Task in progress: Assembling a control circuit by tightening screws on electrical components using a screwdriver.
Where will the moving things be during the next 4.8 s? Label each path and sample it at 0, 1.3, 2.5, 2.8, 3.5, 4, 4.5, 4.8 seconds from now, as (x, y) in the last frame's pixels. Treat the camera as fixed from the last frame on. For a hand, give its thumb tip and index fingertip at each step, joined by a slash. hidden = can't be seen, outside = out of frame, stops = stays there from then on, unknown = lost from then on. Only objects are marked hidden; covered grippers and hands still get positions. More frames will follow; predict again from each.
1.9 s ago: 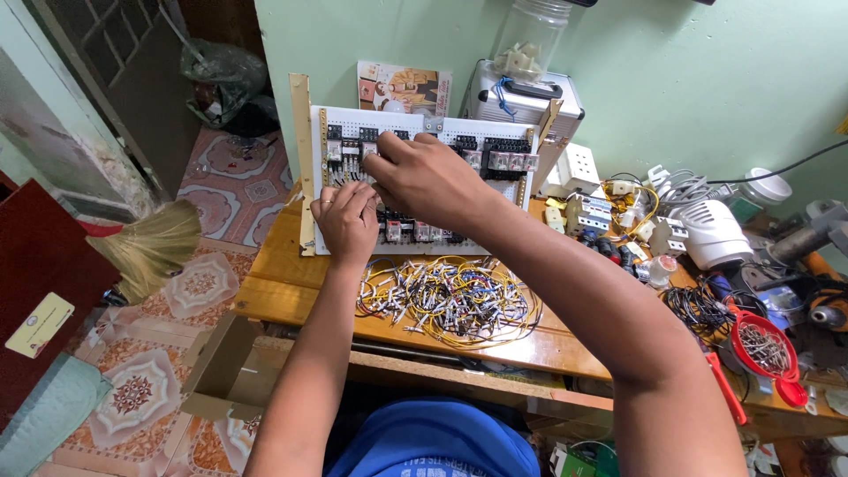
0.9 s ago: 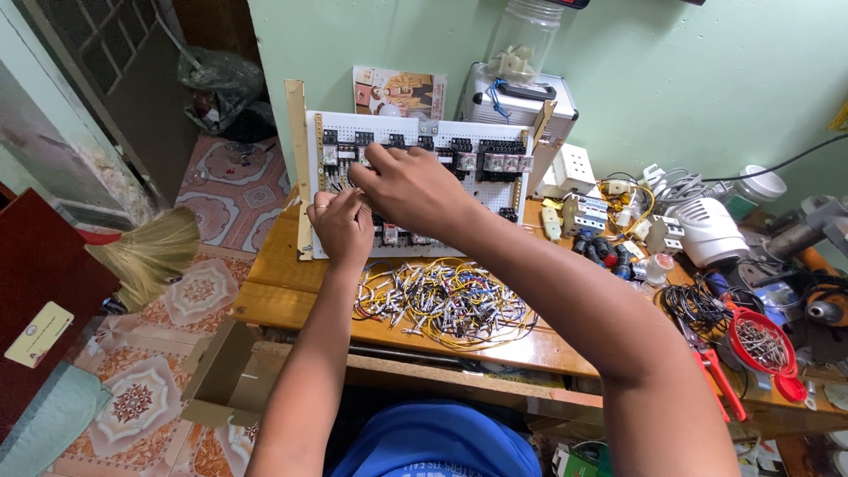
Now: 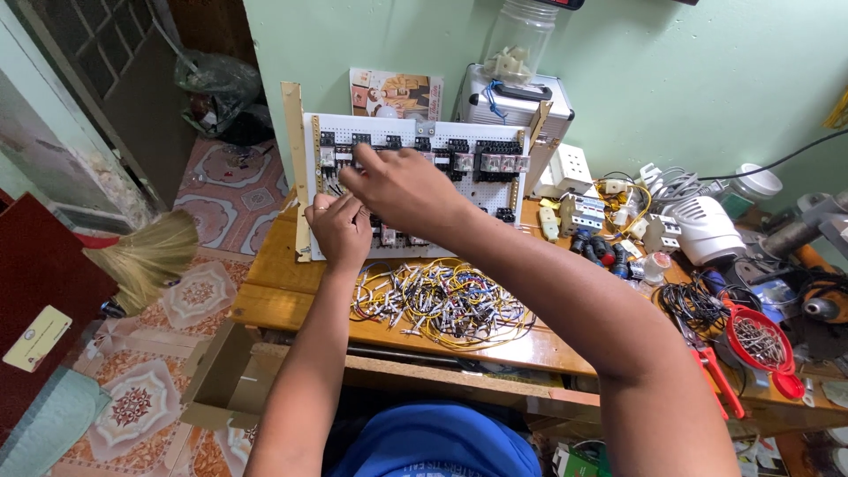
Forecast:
left hand: (363, 196)/(369, 205) (366, 194)/(369, 203) (366, 196)/(369, 199) (368, 195)/(370, 199) (357, 198)/(363, 210) (353, 202)/(361, 214) (354, 204)/(364, 216) (369, 215)/(369, 219)
right hand: (363, 183)/(353, 179) (378, 187)/(354, 171) (362, 188)/(362, 177) (365, 190)/(366, 177) (361, 189)/(355, 174) (344, 194)/(347, 177) (356, 180)/(331, 179) (358, 187)/(347, 167)

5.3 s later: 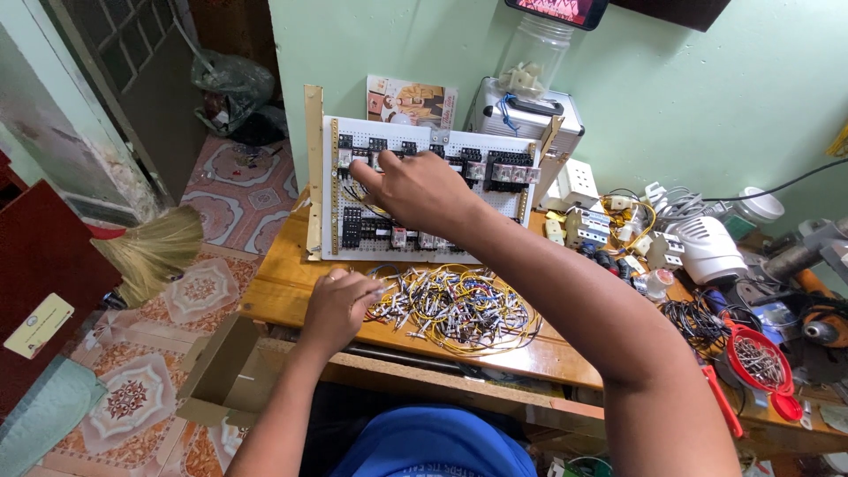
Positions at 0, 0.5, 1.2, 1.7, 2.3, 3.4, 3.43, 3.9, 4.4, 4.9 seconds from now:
left hand: (380, 297)/(382, 288) (388, 308)/(384, 291) (372, 205)/(358, 196) (370, 206)/(358, 201) (367, 205)/(362, 199) (366, 200)/(362, 198) (367, 201)/(362, 200) (366, 212)/(357, 217) (367, 213)/(364, 208) (367, 207)/(367, 203)
right hand: (367, 194)/(361, 170) (387, 195)/(360, 171) (387, 189)/(365, 173) (395, 191)/(361, 175) (384, 185)/(375, 178) (362, 209)/(345, 194) (364, 208)/(347, 193) (373, 192)/(356, 189) (374, 194)/(360, 177) (363, 190)/(351, 165)

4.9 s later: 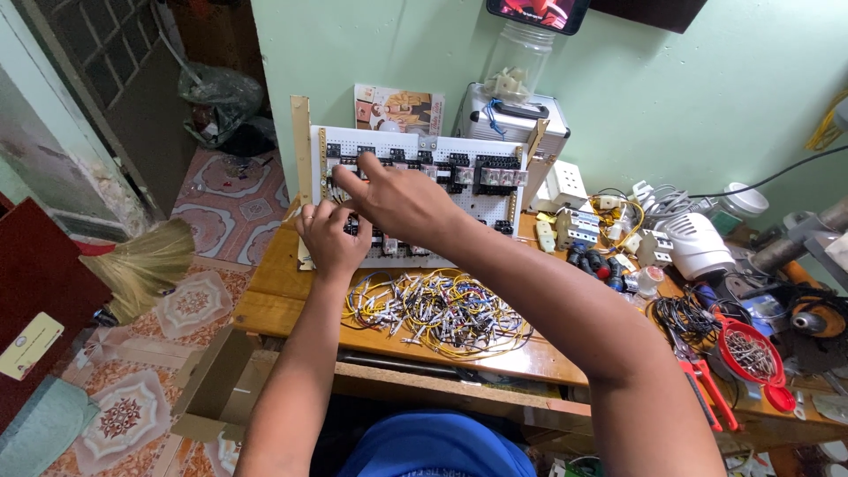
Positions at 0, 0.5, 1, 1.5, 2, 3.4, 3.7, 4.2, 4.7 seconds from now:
short wire with white ferrules: hidden hidden hidden hidden hidden (352, 217) (338, 229) (358, 257) (404, 286)
left hand: (357, 214)/(356, 210) (357, 224)/(354, 223) (358, 222)/(354, 221) (358, 217)/(351, 212) (357, 213)/(350, 206) (355, 213)/(353, 219) (341, 209)/(341, 217) (366, 263)/(370, 271) (410, 287)/(406, 291)
right hand: (350, 198)/(337, 173) (365, 209)/(344, 193) (363, 207)/(363, 195) (355, 184)/(362, 178) (359, 184)/(361, 177) (366, 187)/(352, 172) (367, 189)/(357, 175) (370, 190)/(351, 176) (363, 193)/(353, 187)

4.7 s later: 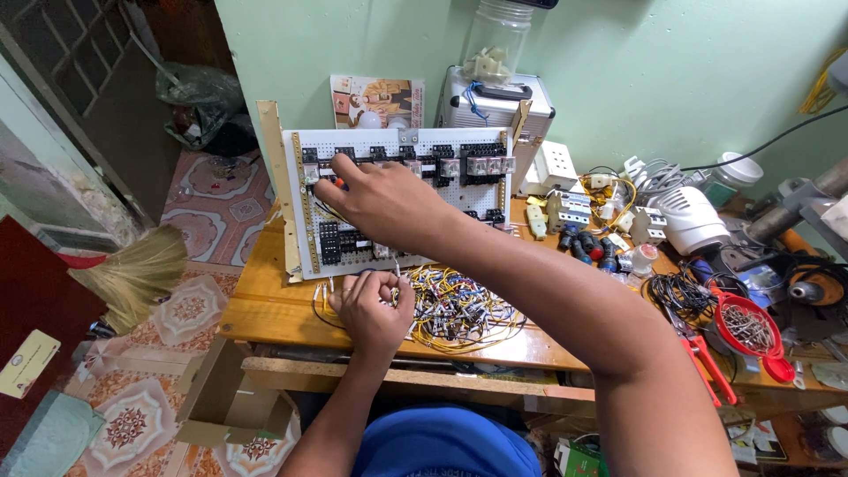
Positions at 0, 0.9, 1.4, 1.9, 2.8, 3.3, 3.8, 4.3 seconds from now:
left hand: (400, 286)/(396, 291) (348, 230)/(338, 224) (330, 213)/(322, 204) (336, 214)/(327, 219) (335, 210)/(330, 212) (331, 209)/(327, 222) (333, 205)/(327, 227) (334, 218)/(327, 233)
right hand: (341, 195)/(330, 189) (333, 204)/(328, 185) (332, 188)/(321, 182) (325, 190)/(329, 178) (332, 193)/(325, 188) (318, 213)/(301, 194) (319, 212)/(306, 196) (328, 203)/(303, 199)

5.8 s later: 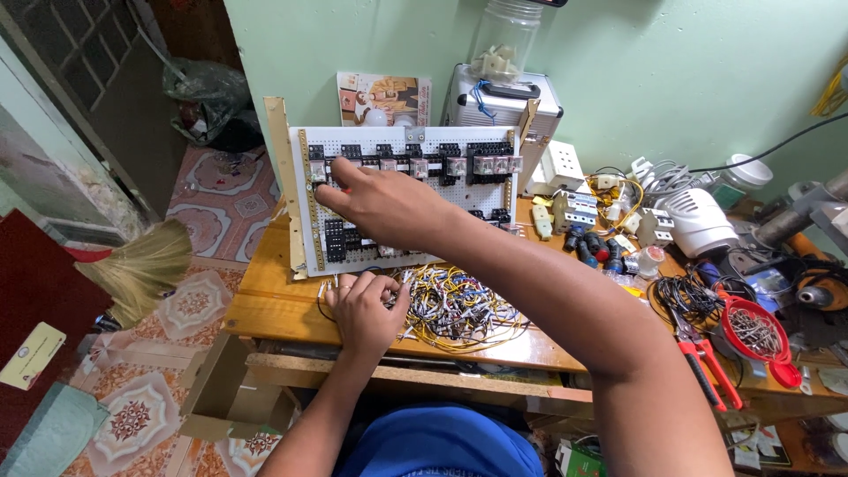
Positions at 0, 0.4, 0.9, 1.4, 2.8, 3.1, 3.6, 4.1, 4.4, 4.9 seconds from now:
left hand: (405, 290)/(395, 292) (374, 260)/(369, 265) (333, 211)/(324, 207) (340, 219)/(330, 205) (338, 215)/(335, 215) (338, 213)/(335, 215) (339, 214)/(335, 212) (338, 213)/(334, 214) (339, 213)/(334, 214) (337, 223)/(332, 230)
right hand: (353, 195)/(328, 194) (341, 193)/(327, 191) (335, 197)/(336, 177) (336, 201)/(332, 178) (337, 184)/(341, 168) (337, 184)/(337, 168) (343, 200)/(325, 185) (347, 190)/(335, 175) (346, 188)/(333, 175) (313, 195)/(315, 182)

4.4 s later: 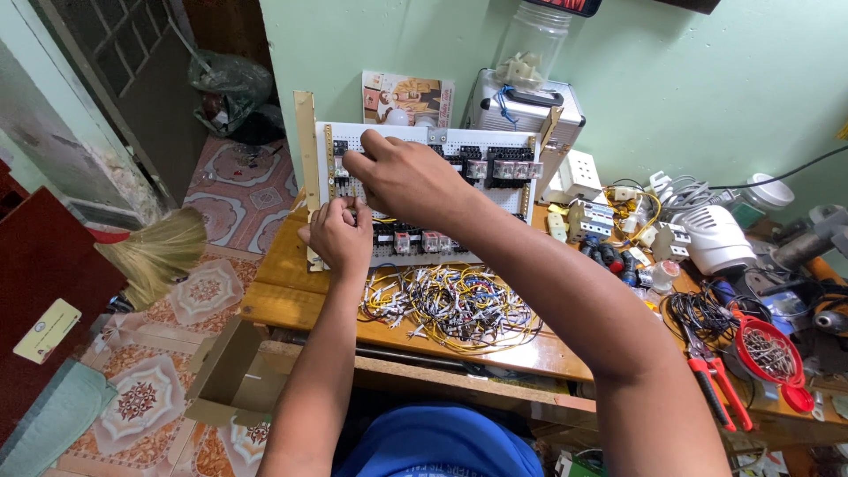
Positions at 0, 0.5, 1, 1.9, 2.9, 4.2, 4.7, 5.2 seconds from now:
left hand: (359, 206)/(354, 206) (355, 215)/(351, 222) (358, 221)/(355, 230) (389, 296)/(378, 301) (354, 197)/(342, 194) (348, 197)/(345, 201) (348, 202)/(345, 206) (352, 203)/(344, 209)
right hand: (371, 179)/(359, 166) (340, 184)/(342, 172) (346, 184)/(340, 178) (356, 188)/(342, 178) (359, 173)/(352, 168) (356, 192)/(356, 173) (356, 187)/(354, 167) (327, 200)/(340, 184)

